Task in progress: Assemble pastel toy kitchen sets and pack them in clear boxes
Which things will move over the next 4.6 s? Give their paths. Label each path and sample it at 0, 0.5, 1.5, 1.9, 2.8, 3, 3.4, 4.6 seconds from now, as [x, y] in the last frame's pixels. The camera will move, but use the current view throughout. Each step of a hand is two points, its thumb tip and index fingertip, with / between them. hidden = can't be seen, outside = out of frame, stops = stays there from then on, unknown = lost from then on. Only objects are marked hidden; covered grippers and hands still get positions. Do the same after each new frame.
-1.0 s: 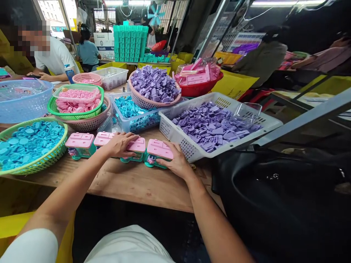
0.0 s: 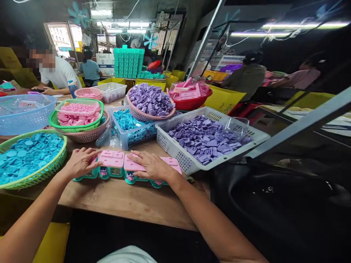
pink and teal toy kitchen cart: [135, 168] [142, 163] stops
left hand: [102, 163]/[103, 152] [100, 163]/[104, 149] [190, 156]/[179, 157] [191, 166]/[181, 165] [177, 157]/[180, 158] [179, 159]/[177, 159] [179, 158]/[174, 157] [187, 142]/[193, 142]
right hand: [135, 176]/[129, 157] [183, 141]/[177, 137] [179, 155]/[179, 164] [184, 161]/[177, 154] [183, 159]/[178, 158] [182, 159]/[178, 159] [183, 158]/[180, 160] [202, 145]/[199, 141]

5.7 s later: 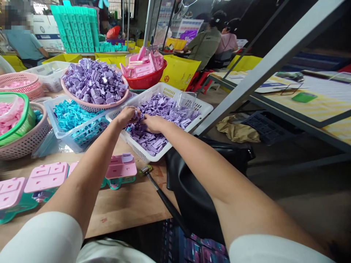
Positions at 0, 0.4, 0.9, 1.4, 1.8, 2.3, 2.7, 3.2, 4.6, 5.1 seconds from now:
small purple plastic panel: hidden hidden hidden [129, 119] [94, 150] [90, 165] [93, 164] hidden hidden hidden
small purple plastic panel: hidden hidden hidden [84, 149] [76, 170] [68, 178] [62, 185] [54, 193] [61, 168] [60, 168]
small purple plastic panel: hidden hidden hidden [77, 157] [70, 175] hidden hidden hidden hidden hidden
left hand: [138, 116]/[142, 116] [134, 139]/[134, 135] [116, 115]/[120, 106] [72, 143]/[86, 140] [74, 161]/[75, 160] [85, 166]/[78, 168] [93, 172]/[83, 171] [53, 187]/[54, 182] [55, 171]/[61, 169] [56, 172]/[57, 168]
right hand: [147, 128]/[140, 124] [145, 128]/[144, 122] [143, 109]/[147, 106] [122, 124]/[127, 120] [93, 156]/[96, 150] [93, 164]/[94, 167] [95, 164]/[94, 167] [54, 196]/[53, 188] [61, 172]/[64, 173] [61, 171]/[63, 170]

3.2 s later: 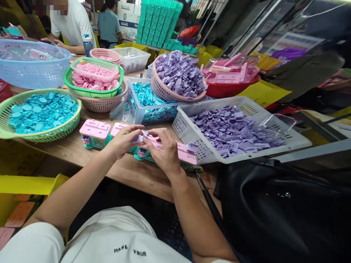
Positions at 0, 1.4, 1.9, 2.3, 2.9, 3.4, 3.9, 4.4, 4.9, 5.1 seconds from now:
small purple plastic panel: [143, 136] [136, 124] [134, 124] [134, 126] [133, 129] stops
small purple plastic panel: hidden hidden hidden [107, 120] [96, 119] [102, 122] [102, 122] [103, 123] [100, 125] [100, 125]
left hand: [146, 131]/[146, 128] [132, 124]/[133, 125] [133, 125]/[131, 123] [104, 104]/[117, 115] [101, 123]/[99, 124] [102, 125]/[102, 127] [102, 125]/[102, 126] [102, 127]/[101, 127] [99, 123]/[97, 124] [107, 107]/[104, 109]
right hand: [145, 137]/[144, 132] [135, 127]/[135, 129] [135, 126]/[134, 127] [103, 124]/[107, 119] [91, 121]/[103, 121] [104, 123]/[103, 124] [105, 122]/[103, 123] [104, 122]/[101, 125] [115, 112]/[112, 111] [148, 92]/[145, 91]

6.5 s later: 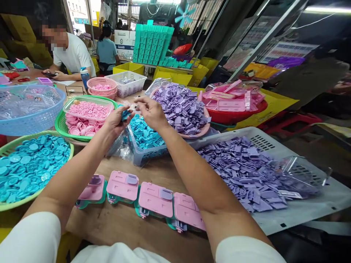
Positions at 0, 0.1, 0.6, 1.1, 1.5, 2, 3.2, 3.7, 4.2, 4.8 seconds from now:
small blue plastic panel: hidden hidden hidden hidden hidden hidden hidden hidden [171, 139] [191, 197]
small blue plastic panel: hidden hidden hidden hidden hidden [109, 139] [113, 145] [111, 146] [106, 159] hidden
small blue plastic panel: hidden hidden hidden [117, 143] [117, 141] [108, 147] [112, 152] [109, 153] [102, 169] [185, 249]
small blue plastic panel: hidden [121, 117] [117, 138] [116, 146] [116, 145] [107, 151] [110, 155] [108, 157] [99, 176] [181, 255]
right hand: [136, 108]/[131, 107] [142, 117]/[141, 118] [144, 123]/[142, 123] [133, 114]/[136, 113] [132, 119]/[131, 121] [141, 115]/[135, 115] [155, 139]/[152, 141] [155, 134]/[152, 135] [172, 138]/[169, 137] [194, 193]/[189, 191]

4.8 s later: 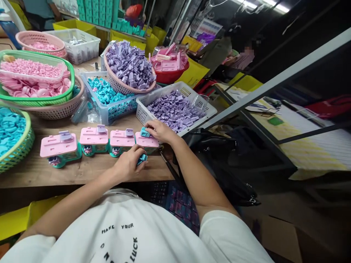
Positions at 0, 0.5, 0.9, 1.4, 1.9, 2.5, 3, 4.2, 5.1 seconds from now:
small blue plastic panel: hidden hidden hidden [124, 152] [123, 149] [119, 132] [118, 132] [118, 137] [118, 137]
small blue plastic panel: [142, 157] [134, 158] [128, 159] [118, 161] [117, 162] [111, 151] [113, 145] [106, 148] [90, 132]
small blue plastic panel: [140, 161] [133, 162] [126, 164] [116, 166] [115, 166] [109, 153] hidden [105, 153] hidden
left hand: [145, 161]/[147, 156] [142, 156]/[145, 151] [144, 156]/[146, 151] [123, 148]/[128, 158] [120, 147]/[126, 155] [118, 147]/[117, 142] [116, 142]/[116, 131] [102, 138]/[111, 143] [88, 131]/[87, 134]
right hand: [146, 129]/[144, 130] [145, 130]/[141, 131] [146, 131]/[142, 132] [124, 158]/[122, 147] [125, 144]/[118, 145] [120, 134]/[118, 128] [121, 133]/[116, 128] [111, 146]/[107, 134] [92, 131]/[89, 130]

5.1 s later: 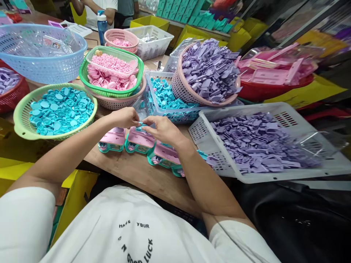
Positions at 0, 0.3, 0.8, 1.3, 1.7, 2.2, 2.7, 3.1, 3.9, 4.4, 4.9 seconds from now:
small blue plastic panel: [140, 127] [139, 127] [141, 127] [137, 128] [136, 130] [135, 132] [134, 134] hidden hidden hidden hidden
small blue plastic panel: hidden hidden hidden hidden [120, 133] [98, 121] [103, 129] [106, 126] [109, 132] stops
left hand: [139, 126]/[137, 128] [140, 125]/[136, 128] [139, 127]/[137, 127] [137, 127]/[135, 126] [111, 120]/[128, 125] [95, 125]/[101, 123] [102, 125]/[103, 125] [105, 129]/[104, 127] [68, 123]/[68, 121] [69, 126]/[67, 124] [50, 117]/[39, 117]
right hand: [143, 127]/[140, 125] [142, 127]/[140, 127] [140, 128]/[142, 128] [137, 129]/[140, 130] [117, 137]/[116, 134] [93, 130]/[98, 119] [101, 130]/[103, 133] [106, 130]/[107, 130] [93, 124]/[92, 122] [78, 123]/[78, 120] [75, 122]/[70, 120]

